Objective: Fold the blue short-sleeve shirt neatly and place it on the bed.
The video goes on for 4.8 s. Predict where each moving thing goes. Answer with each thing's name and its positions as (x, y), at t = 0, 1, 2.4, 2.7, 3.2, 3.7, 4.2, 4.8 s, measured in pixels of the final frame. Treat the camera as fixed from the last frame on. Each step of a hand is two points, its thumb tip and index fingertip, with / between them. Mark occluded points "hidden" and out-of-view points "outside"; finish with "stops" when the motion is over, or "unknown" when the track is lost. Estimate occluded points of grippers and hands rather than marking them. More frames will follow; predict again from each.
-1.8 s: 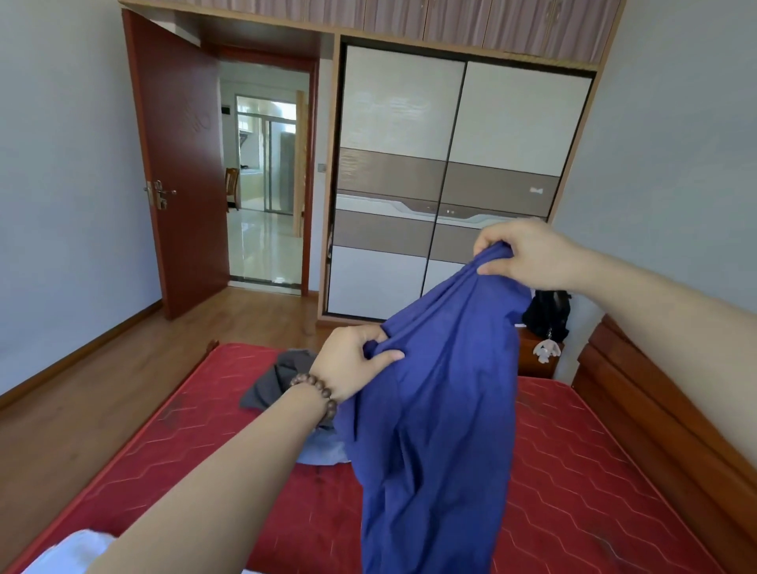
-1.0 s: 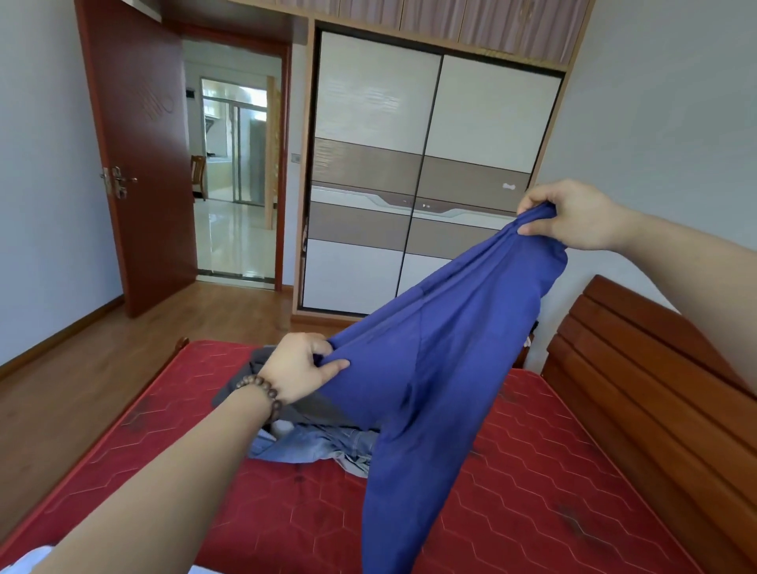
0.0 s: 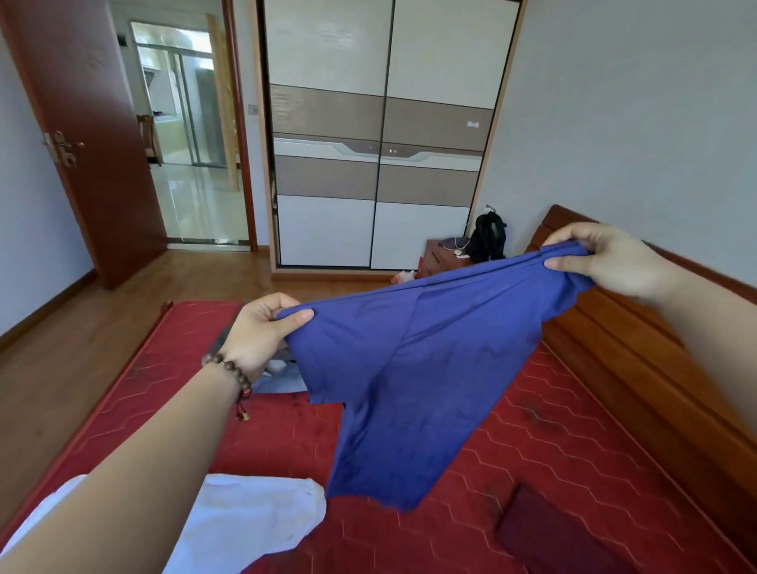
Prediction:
blue short-sleeve shirt: (426, 367) (427, 503) (409, 486) (407, 477) (409, 484) (405, 490) (409, 511) (413, 528)
left hand: (311, 312)/(302, 318) (340, 429)/(339, 434) (366, 432)/(356, 438) (377, 431)/(372, 426) (394, 446)/(379, 430) (389, 476)/(378, 460) (386, 520)/(377, 503) outside/(387, 573)
right hand: (546, 264)/(541, 253) (480, 382)/(483, 375) (426, 412)/(431, 408) (418, 409)/(422, 395) (405, 428)/(406, 414) (421, 476)/(423, 464) (435, 525)/(442, 511) outside

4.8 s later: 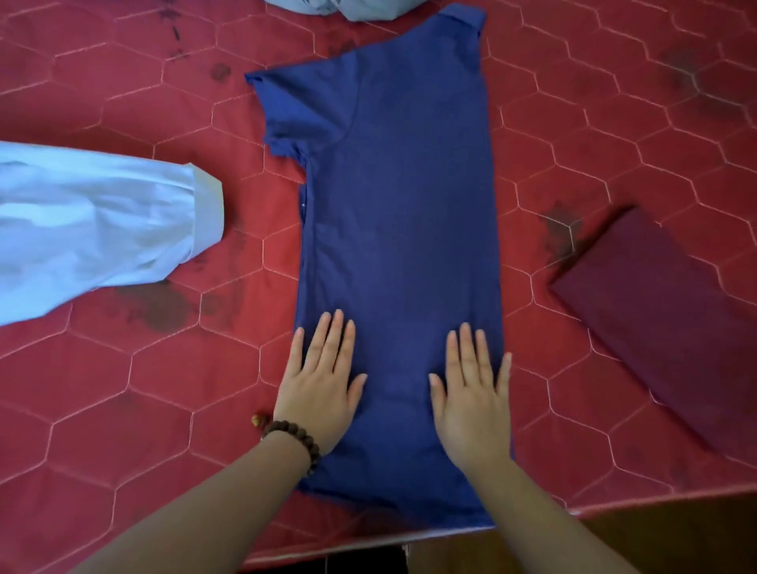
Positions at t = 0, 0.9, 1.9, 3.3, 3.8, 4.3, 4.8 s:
blue short-sleeve shirt: (400, 266) (390, 255) (398, 194) (407, 186) (405, 188) (408, 209) (400, 252)
left hand: (361, 372)/(344, 327) (306, 224)/(266, 187) (314, 182)/(326, 158) (385, 180)/(370, 130) (374, 147)/(369, 114) (382, 198)/(385, 172) (382, 315)/(367, 276)
right hand: (438, 374)/(458, 338) (364, 218)/(364, 176) (400, 103)/(378, 104) (365, 68)/(386, 81) (376, 124)/(361, 99) (407, 184)/(406, 157) (397, 318)/(403, 281)

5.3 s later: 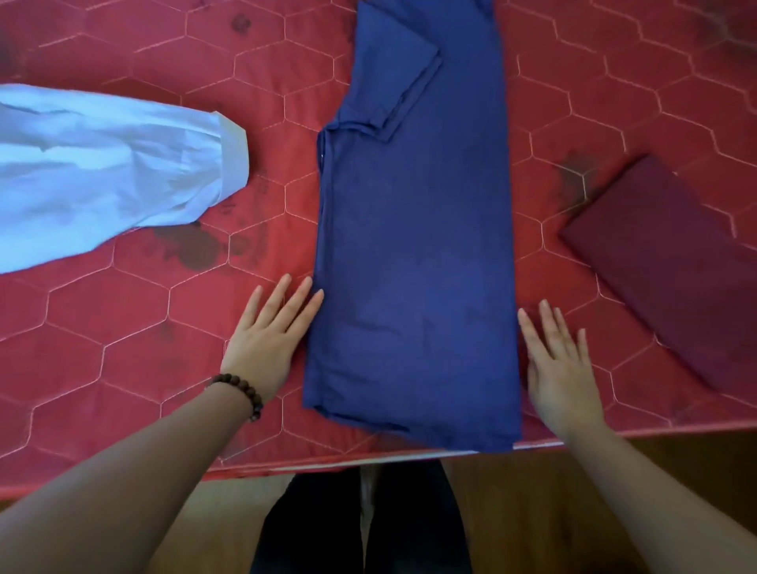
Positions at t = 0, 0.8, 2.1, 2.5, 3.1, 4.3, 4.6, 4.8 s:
blue short-sleeve shirt: (416, 213) (423, 188) (407, 217) (395, 213) (391, 191) (391, 177) stops
left hand: (288, 332)/(311, 295) (358, 222)/(360, 236) (301, 198)/(310, 187) (314, 137)/(312, 140) (302, 101)/(306, 108) (386, 205)/(383, 185) (383, 223)/(372, 187) (364, 240)/(351, 201)
right hand: (531, 357)/(523, 310) (492, 230)/(475, 244) (488, 174)/(483, 165) (451, 107)/(448, 105) (458, 70)/(455, 73) (402, 192)/(395, 158) (409, 197)/(408, 166) (435, 209)/(448, 173)

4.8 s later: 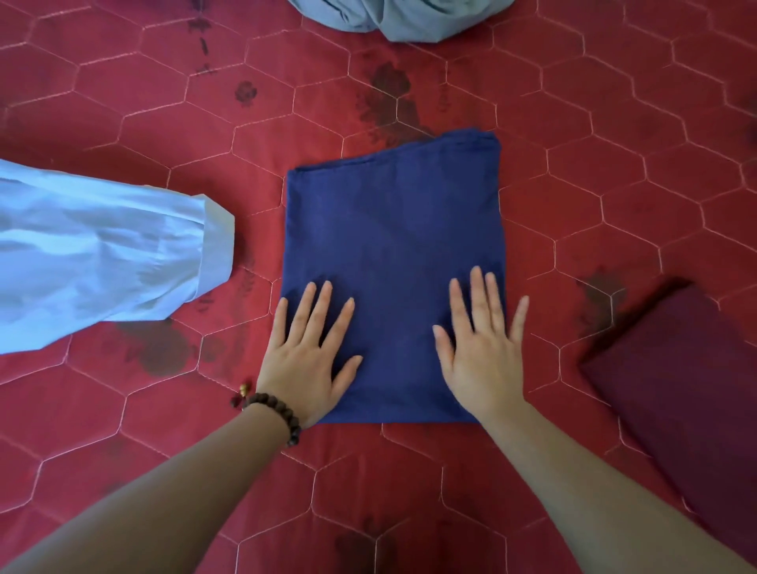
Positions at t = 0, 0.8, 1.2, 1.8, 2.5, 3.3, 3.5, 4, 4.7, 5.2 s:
blue short-sleeve shirt: (394, 284) (400, 300) (411, 313) (475, 241) (481, 230) (410, 312) (409, 315) (387, 331) (397, 297) (401, 295)
left hand: (355, 353)/(345, 303) (404, 307)/(421, 258) (454, 223)/(501, 223) (477, 132)/(487, 113) (350, 242)/(373, 232) (292, 275)/(305, 221) (319, 271)/(293, 223) (321, 251)/(290, 206) (321, 185)/(301, 173) (354, 276)/(345, 232)
right hand: (438, 325)/(457, 283) (478, 338)/(503, 293) (490, 338)/(519, 330) (615, 241)/(636, 244) (542, 357)/(531, 333) (318, 425)/(340, 397) (409, 337)/(429, 294) (439, 326)/(481, 276) (459, 205)/(480, 167) (468, 229)/(493, 217)

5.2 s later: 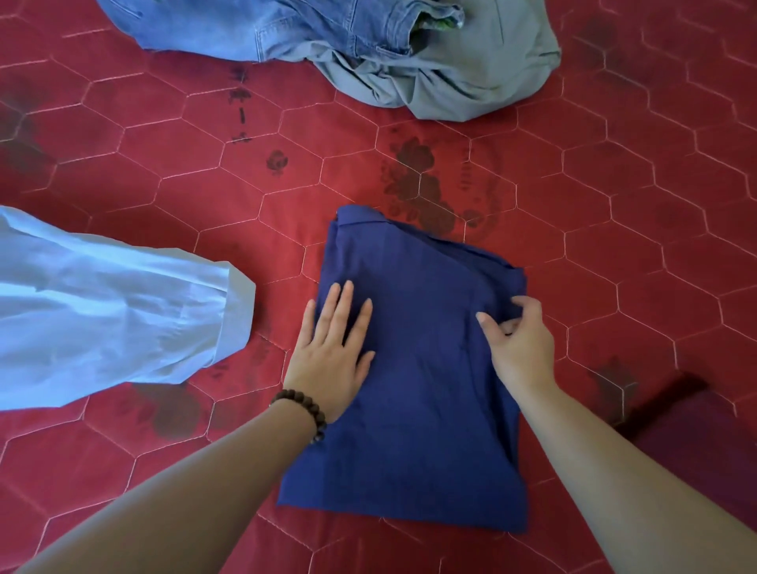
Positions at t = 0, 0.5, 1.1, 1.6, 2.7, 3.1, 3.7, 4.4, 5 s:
blue short-sleeve shirt: (410, 373) (409, 367) (408, 380) (407, 379) (416, 374) (416, 377) (419, 378) (424, 339) (423, 340)
left hand: (366, 350)/(360, 304) (310, 434)/(300, 436) (293, 421)/(285, 400) (382, 336)/(374, 295) (390, 412)/(394, 367) (357, 468)/(380, 419) (296, 436)/(348, 409) (334, 331)/(341, 339) (325, 301)/(315, 321)
right hand: (482, 312)/(507, 300) (474, 462)/(492, 472) (488, 453)/(511, 446) (417, 372)/(440, 331) (402, 421)/(410, 378) (413, 481)/(415, 429) (513, 467)/(468, 437) (503, 371)/(496, 358) (505, 361)/(504, 361)

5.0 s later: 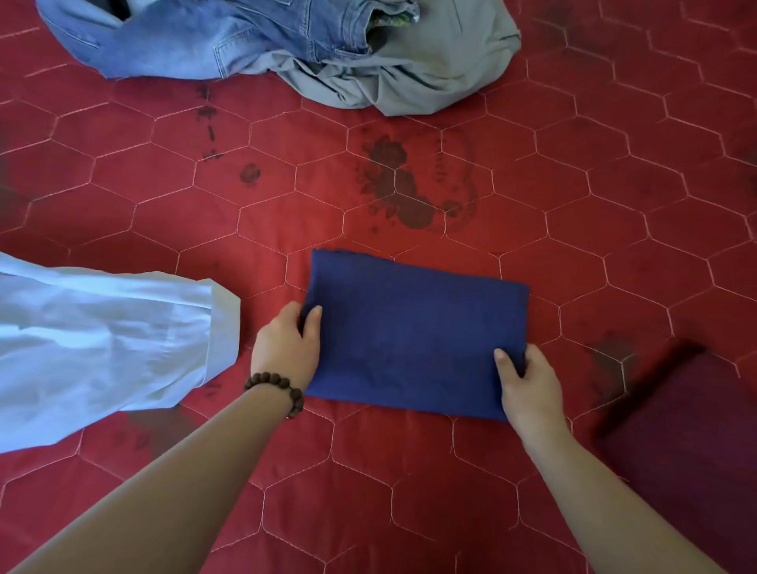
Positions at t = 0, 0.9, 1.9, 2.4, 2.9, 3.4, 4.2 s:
blue short-sleeve shirt: (414, 336) (418, 329) (595, 468) outside outside outside outside
left hand: (311, 308)/(303, 329) (381, 311)/(374, 262) (445, 380)/(454, 333) (710, 431)/(730, 387) (698, 433)/(722, 387) (735, 444)/(749, 407) (708, 449)/(747, 410)
right hand: (499, 348)/(498, 348) (445, 333)/(469, 297) (592, 451)/(617, 403) outside outside (709, 456)/(744, 430) (751, 509)/outside

